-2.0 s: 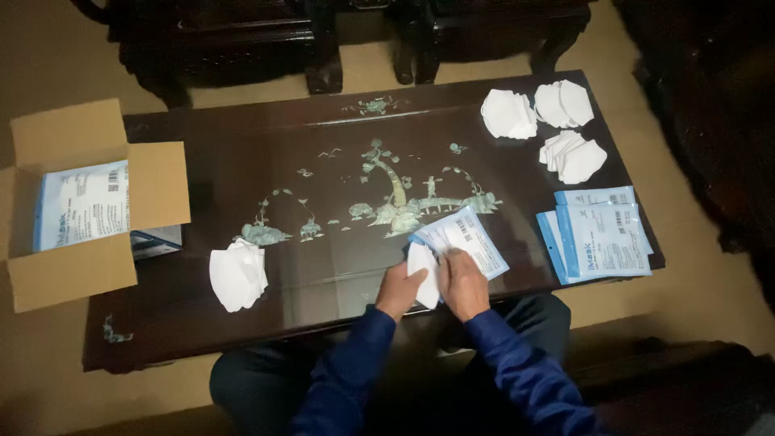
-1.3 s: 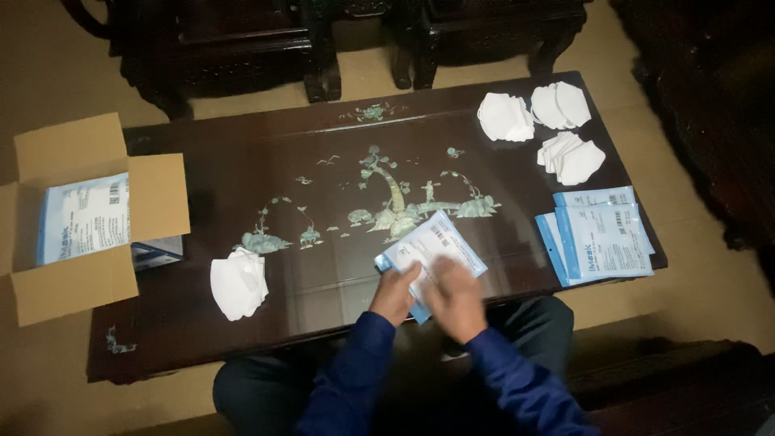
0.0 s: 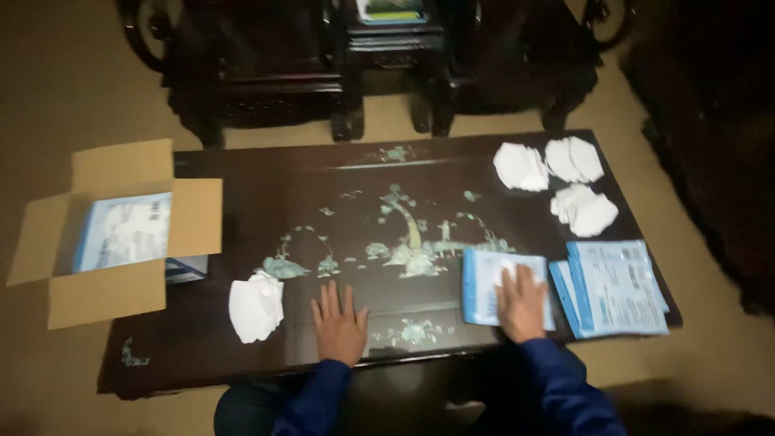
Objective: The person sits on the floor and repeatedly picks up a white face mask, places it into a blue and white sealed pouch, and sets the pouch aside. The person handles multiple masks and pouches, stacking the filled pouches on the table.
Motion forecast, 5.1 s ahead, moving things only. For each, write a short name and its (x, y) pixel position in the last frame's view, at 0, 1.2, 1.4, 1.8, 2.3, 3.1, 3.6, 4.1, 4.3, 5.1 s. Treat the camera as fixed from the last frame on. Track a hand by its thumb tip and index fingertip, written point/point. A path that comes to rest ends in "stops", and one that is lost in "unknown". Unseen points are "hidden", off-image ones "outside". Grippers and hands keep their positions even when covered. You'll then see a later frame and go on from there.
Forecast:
blue and white pouch: (507, 289) (516, 287) (516, 287) (516, 287) (516, 287) (516, 287) (490, 289) (471, 295) (468, 296) (432, 307)
white face mask: (252, 310) (254, 302) (277, 293) (382, 296) (391, 294) (380, 312) (413, 309) (424, 306) (427, 310) hidden
left hand: (366, 309)/(348, 286) (260, 311)/(235, 311) (275, 301)/(266, 300) (375, 286)/(370, 285) (391, 306)/(388, 303) (385, 303)/(384, 302) (422, 302)/(419, 304) (420, 299)/(416, 307) (426, 308)/(423, 312) (432, 306)/(428, 302)
right hand: (498, 289)/(503, 271) (413, 313)/(419, 289) (410, 310)/(418, 290) (396, 305)/(395, 303) (401, 308)/(401, 305) (462, 280)/(472, 273) (464, 301)/(469, 293) (450, 305)/(458, 303) (450, 306)/(455, 302) (464, 304)/(479, 288)

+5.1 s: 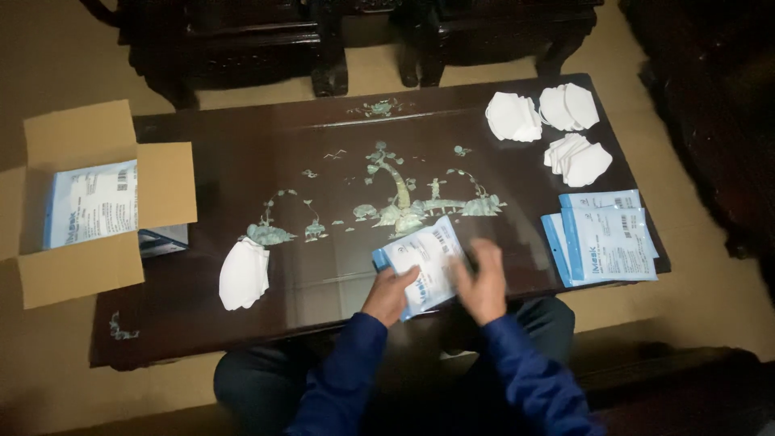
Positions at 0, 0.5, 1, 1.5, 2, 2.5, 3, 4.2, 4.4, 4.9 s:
blue and white pouch: (423, 266) (424, 262) (433, 264) (496, 241) stops
white face mask: (242, 276) (242, 276) (242, 276) (242, 276) (242, 276) (244, 271) (304, 270) (381, 281) (377, 271) (383, 272)
left hand: (422, 265)/(419, 262) (411, 261)/(405, 261) (392, 263)/(379, 243) (361, 271)/(341, 252) (361, 273)/(340, 254) (249, 282)/(220, 285) (299, 270)/(288, 266) (373, 264)/(369, 254) (375, 264)/(377, 264) (383, 265)/(382, 264)
right hand: (455, 261)/(470, 244) (446, 255)/(451, 242) (417, 269)/(425, 247) (479, 246)/(488, 223) (425, 267)/(427, 243) (395, 281)/(397, 258) (399, 256)/(405, 234) (391, 275)/(393, 267) (393, 269)/(399, 265) (465, 252)/(480, 243)

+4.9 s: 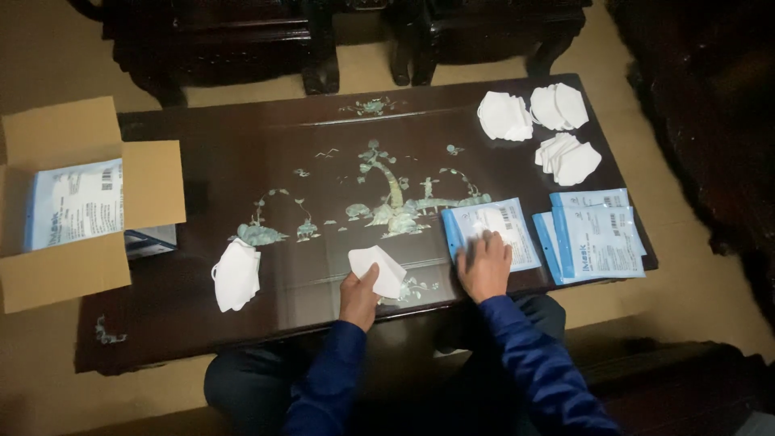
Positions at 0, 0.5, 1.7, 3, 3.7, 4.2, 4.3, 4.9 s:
blue and white pouch: (490, 239) (453, 242) (418, 260) (478, 239) (490, 236) stops
white face mask: (378, 270) (410, 271) hidden hidden hidden hidden hidden hidden
white face mask: (236, 275) (236, 275) (236, 275) (236, 275) (236, 275) (239, 271) (249, 266) (389, 246)
left hand: (378, 263)/(377, 262) (412, 265)/(411, 267) (425, 251)/(392, 258) (355, 269)/(343, 249) (292, 263)/(280, 253) (242, 283)/(220, 282) (248, 279)/(239, 282) (383, 261)/(373, 258)
right hand: (460, 250)/(474, 241) (440, 258)/(446, 257) (450, 261)/(464, 246) (465, 245)/(474, 223) (391, 279)/(394, 254) (392, 278)/(393, 254) (394, 275)/(395, 252) (389, 259)/(389, 260)

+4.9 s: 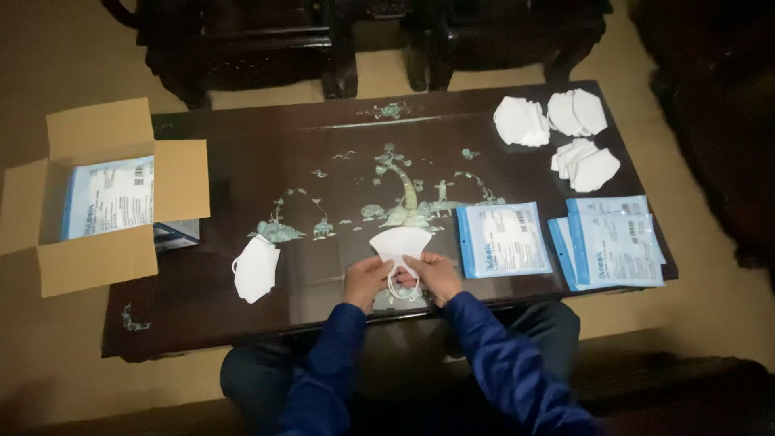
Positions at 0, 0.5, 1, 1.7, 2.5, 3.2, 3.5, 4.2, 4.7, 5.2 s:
blue and white pouch: (504, 240) (504, 240) (504, 240) (482, 243) (455, 256) (426, 260) (428, 260) (493, 243) (504, 241) (504, 241)
white face mask: (401, 247) (394, 281) (389, 272) (408, 267) (424, 267) hidden hidden hidden hidden hidden
left hand: (394, 262)/(385, 259) (388, 276)/(385, 265) (389, 262)/(386, 260) (407, 258)/(405, 257) (426, 257)/(423, 262) (420, 256)/(410, 253) (416, 263)/(412, 259) (370, 270)/(354, 251) (361, 268)/(352, 256) (265, 278)/(235, 273)
right hand: (400, 260)/(401, 261) (410, 273)/(405, 266) (401, 264)/(407, 260) (459, 261)/(464, 252) (437, 272)/(442, 276) (447, 259)/(453, 247) (421, 263)/(430, 238) (480, 248)/(490, 225) (410, 277)/(413, 253) (403, 281)/(406, 260)

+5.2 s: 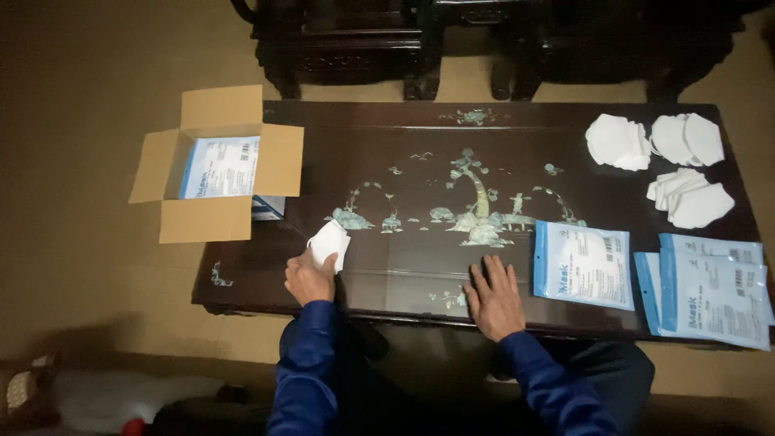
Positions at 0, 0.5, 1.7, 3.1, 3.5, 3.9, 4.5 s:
blue and white pouch: (582, 265) (582, 265) (582, 265) (539, 265) (530, 266) (518, 269) (491, 273)
white face mask: (328, 245) (329, 245) (453, 280) (485, 281) (488, 284) hidden hidden
left hand: (335, 259)/(309, 250) (337, 255)/(316, 251) (449, 293)/(445, 270) (493, 274)/(488, 276) (498, 281)/(490, 283) (497, 254)/(497, 270) (480, 266)/(469, 260)
right hand: (466, 287)/(472, 267) (466, 287)/(472, 266) (476, 274)/(468, 271) (514, 286)/(517, 280) (510, 284)/(517, 281) (495, 288)/(501, 291) (515, 275)/(524, 264)

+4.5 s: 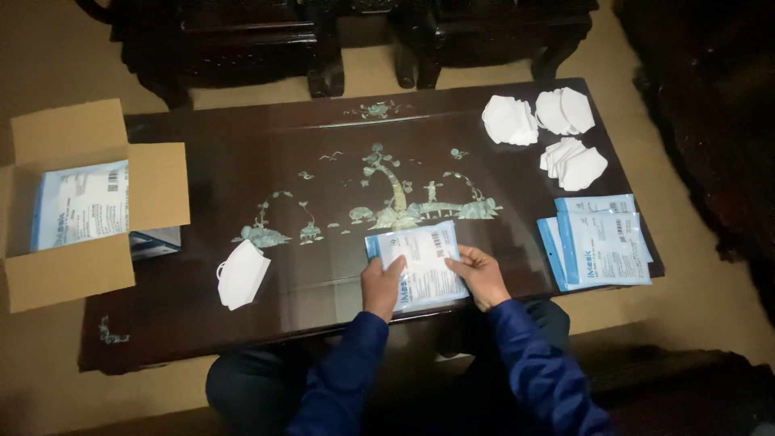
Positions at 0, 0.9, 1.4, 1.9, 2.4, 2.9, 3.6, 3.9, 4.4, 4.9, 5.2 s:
blue and white pouch: (417, 264) (470, 241) (487, 237) (487, 237) (487, 237) (487, 237) (487, 237) (487, 237) (489, 234) (448, 246) (442, 250)
white face mask: (242, 275) (242, 275) (242, 275) (242, 275) (247, 268) (354, 273) (377, 286) (374, 278) (383, 277) (410, 271) (415, 272)
left hand: (405, 259)/(395, 255) (365, 271)/(352, 251) (363, 273)/(352, 253) (275, 267)/(264, 259) (262, 282)/(225, 280) (350, 274)/(338, 268) (373, 290)/(369, 274) (370, 269)/(371, 268) (380, 265)/(379, 267) (410, 261)/(406, 262) (419, 257)/(418, 263)
right hand: (439, 260)/(446, 247) (470, 250)/(468, 226) (422, 271)/(417, 248) (394, 279)/(391, 260) (393, 279)/(391, 260) (375, 274)/(373, 258) (399, 256)/(389, 258) (387, 269)/(391, 270) (462, 248)/(471, 236) (437, 262)/(442, 253) (427, 268)/(434, 258)

